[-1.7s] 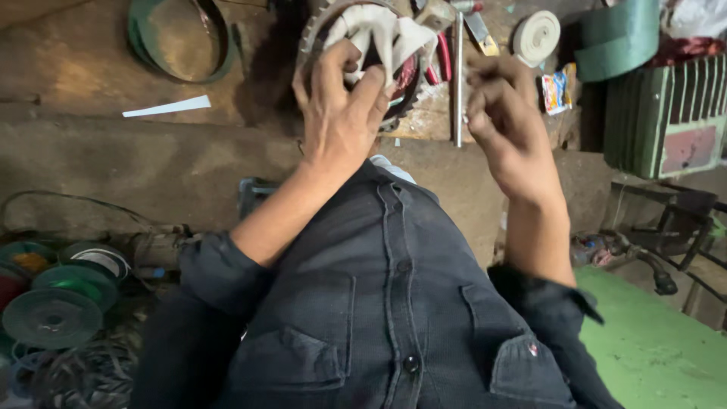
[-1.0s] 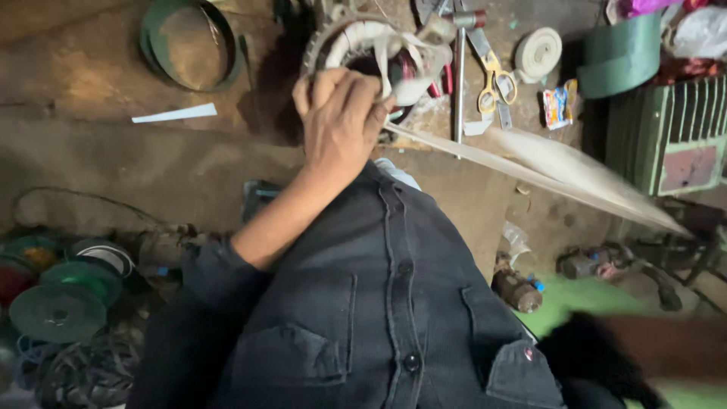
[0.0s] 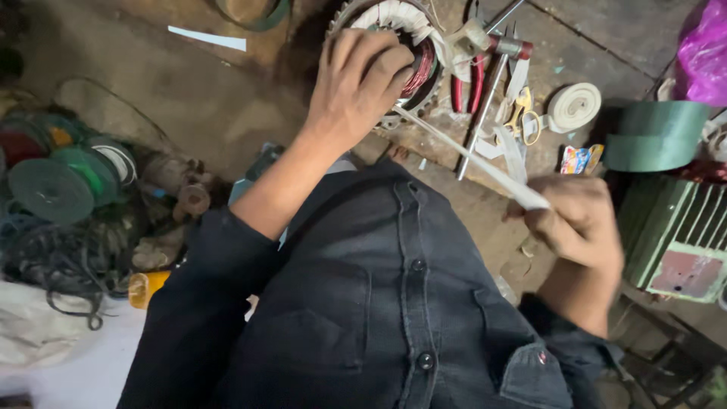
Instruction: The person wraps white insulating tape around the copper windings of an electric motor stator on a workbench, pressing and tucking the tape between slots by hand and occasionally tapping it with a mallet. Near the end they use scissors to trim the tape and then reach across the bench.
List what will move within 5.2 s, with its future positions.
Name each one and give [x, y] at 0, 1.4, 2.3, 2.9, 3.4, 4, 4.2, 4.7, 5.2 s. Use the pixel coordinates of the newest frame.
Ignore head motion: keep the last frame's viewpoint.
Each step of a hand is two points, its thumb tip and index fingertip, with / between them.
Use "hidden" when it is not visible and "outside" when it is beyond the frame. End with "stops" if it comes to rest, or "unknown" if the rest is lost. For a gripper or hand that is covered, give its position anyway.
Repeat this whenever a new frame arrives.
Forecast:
electric motor stator with copper windings: [384, 55] [384, 55] [384, 55] [384, 55] [384, 55] [384, 55] [391, 50] [409, 51] [393, 42]
strip of white insulating tape: [483, 165] [436, 126] [404, 137] [424, 147] [416, 127] [421, 150] [422, 151] [400, 142] [427, 129]
red-headed mallet with metal handle: [488, 91] [506, 79] [450, 109] [576, 73] [467, 38] [518, 44] [546, 94] stops
left hand: [404, 70]/[406, 53] [338, 110]/[358, 131] [357, 97]/[374, 122] [362, 105]/[379, 122] [360, 107]/[377, 128] [353, 100]/[351, 103] [349, 91]/[331, 74] [354, 63]/[342, 62] [400, 100]/[392, 81]
right hand: [533, 197]/[522, 207] [500, 58]/[505, 61] [514, 141]/[496, 105] [533, 94]/[509, 61] [523, 64]/[507, 38] [535, 17]/[524, 0] [483, 18]/[474, 10] [472, 121]/[492, 94] [442, 85]/[422, 102]

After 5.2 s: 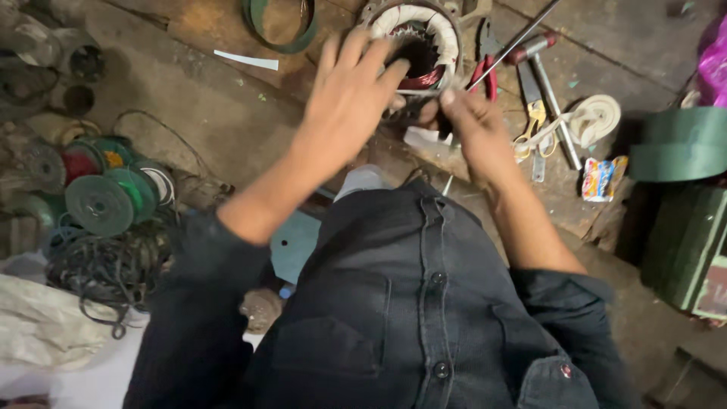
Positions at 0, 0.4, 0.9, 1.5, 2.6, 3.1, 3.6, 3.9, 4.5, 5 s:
strip of white insulating tape: [432, 136] [432, 135] [374, 182] [358, 170] [349, 162] [357, 145] [353, 162] [373, 159] [413, 89] [421, 171]
left hand: [405, 105]/[397, 88] [398, 99]/[396, 82] [337, 135]/[353, 123] [342, 116]/[366, 106] [342, 133]/[355, 119] [348, 108]/[361, 99] [337, 129]/[347, 119] [361, 113]/[373, 99] [379, 87]/[399, 62] [381, 90]/[395, 84]
right hand: [445, 93]/[427, 112] [450, 81]/[428, 92] [362, 176]/[371, 163] [360, 135]/[370, 131] [358, 134]/[368, 114] [359, 134]/[372, 126] [357, 139]/[363, 121] [370, 139]/[384, 135] [413, 105]/[422, 95] [422, 233]/[441, 216]

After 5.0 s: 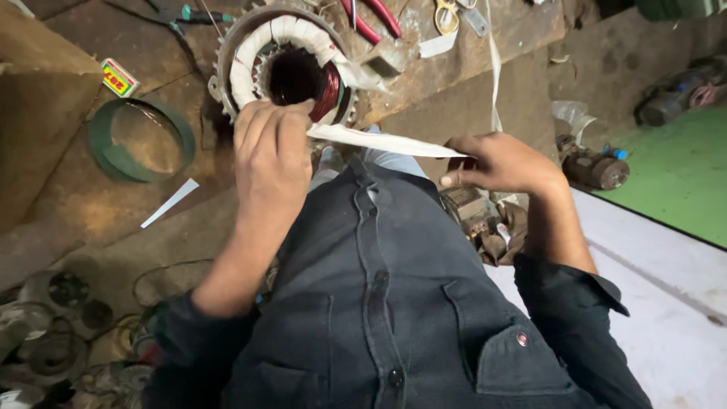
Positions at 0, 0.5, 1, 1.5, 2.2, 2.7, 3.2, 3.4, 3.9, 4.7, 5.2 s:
strip of white insulating tape: [392, 143] [382, 114] [449, 47] [325, 104] [333, 94] [343, 96] [345, 54] [387, 107] [338, 100] [354, 124] [389, 123]
left hand: [299, 125]/[306, 110] [283, 127]/[296, 116] [287, 125]/[297, 107] [322, 99]/[303, 84] [317, 87]/[301, 68] [306, 91]/[304, 79] [316, 90]/[301, 73] [323, 93]/[303, 76] [315, 80]/[288, 67] [312, 97]/[300, 80] [323, 123]/[319, 110]
right hand: [437, 180]/[436, 150] outside [356, 71]/[319, 30] [365, 56]/[344, 40] [344, 40]/[337, 43] [367, 107]/[372, 93] [372, 154]/[367, 149] [460, 158]/[461, 157] [364, 125]/[369, 96] [399, 189]/[410, 178] [428, 165]/[427, 140]

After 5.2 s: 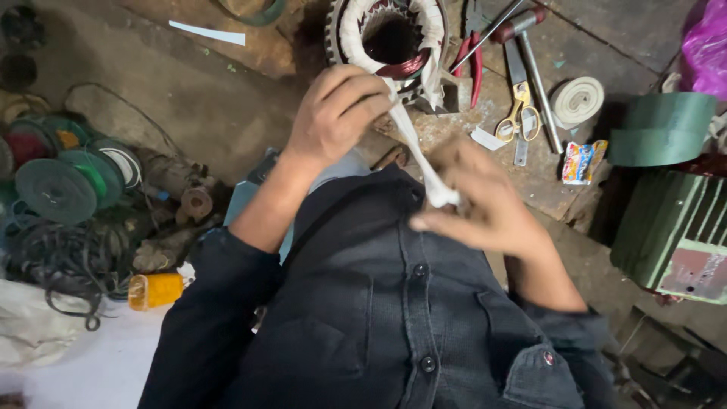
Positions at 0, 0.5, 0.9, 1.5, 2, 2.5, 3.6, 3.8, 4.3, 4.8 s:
strip of white insulating tape: [420, 157] [425, 27] [419, 23] [412, 18] [413, 32] [438, 157] [419, 138] [409, 141] [400, 135] [409, 111]
left hand: [377, 113]/[386, 100] [367, 41]/[373, 18] [398, 94]/[370, 53] [400, 49]/[383, 41] [398, 86]/[383, 51] [374, 69]/[386, 66] [363, 62]/[382, 64] [365, 65]/[393, 59] [397, 85]/[404, 88] [399, 106]/[408, 97]
right hand: [418, 209]/[434, 192] [437, 25]/outside [430, 27]/[421, 36] [392, 66]/[423, 12] [400, 63]/[427, 28] [470, 235]/[475, 215] [550, 214]/[552, 210] [543, 168]/[548, 163] [501, 69]/[504, 64] [436, 83]/[439, 58]

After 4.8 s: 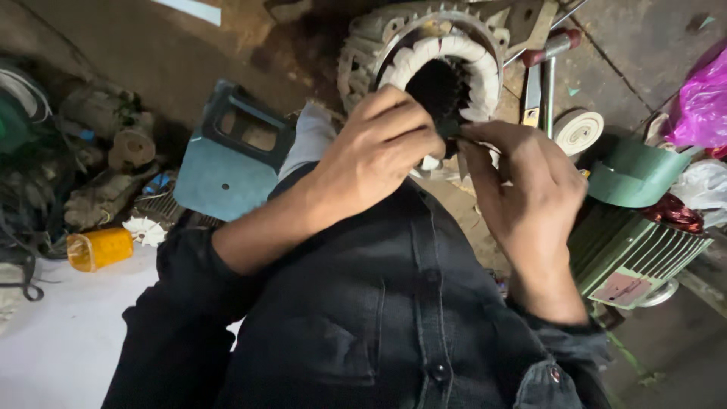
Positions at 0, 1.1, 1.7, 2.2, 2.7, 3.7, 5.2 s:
strip of white insulating tape: [437, 168] [468, 170] [458, 178] [497, 64] [465, 92] [463, 83] [438, 108]
left hand: [423, 150]/[436, 148] [426, 180]/[426, 173] [414, 167]/[426, 157] [414, 130]/[418, 122] [411, 102]/[418, 95] [429, 119]/[440, 103] [384, 163]/[394, 157]
right hand: [472, 145]/[486, 131] [492, 162]/[489, 140] [460, 108]/[448, 92] [431, 147]/[454, 117] [510, 135]/[536, 129] [399, 183]/[404, 184] [414, 112]/[404, 110]

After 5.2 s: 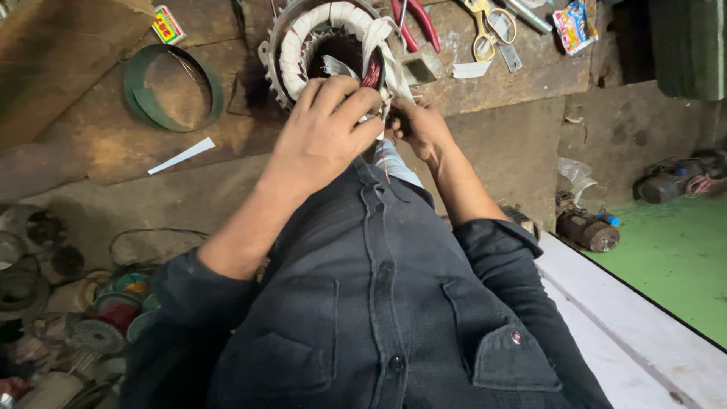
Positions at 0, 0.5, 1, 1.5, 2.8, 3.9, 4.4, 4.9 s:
strip of white insulating tape: [389, 62] [408, 83] [336, 34] [339, 19] [387, 59] [402, 147] [420, 156] [412, 135]
red-headed mallet with metal handle: [523, 11] [523, 11] [523, 11] [523, 11] [523, 11] [523, 11] [523, 11] outside
left hand: [370, 135]/[373, 124] [370, 130]/[385, 106] [349, 78]/[339, 59] [342, 75]/[355, 53] [364, 80]/[355, 74] [377, 62]/[360, 49] [386, 85]/[364, 70] [318, 122]/[348, 125]
right hand: [386, 84]/[380, 90] [463, 92]/[460, 88] [407, 88]/[420, 80] [384, 127]/[396, 119] outside [404, 181]/[402, 172] [435, 180]/[436, 181] outside

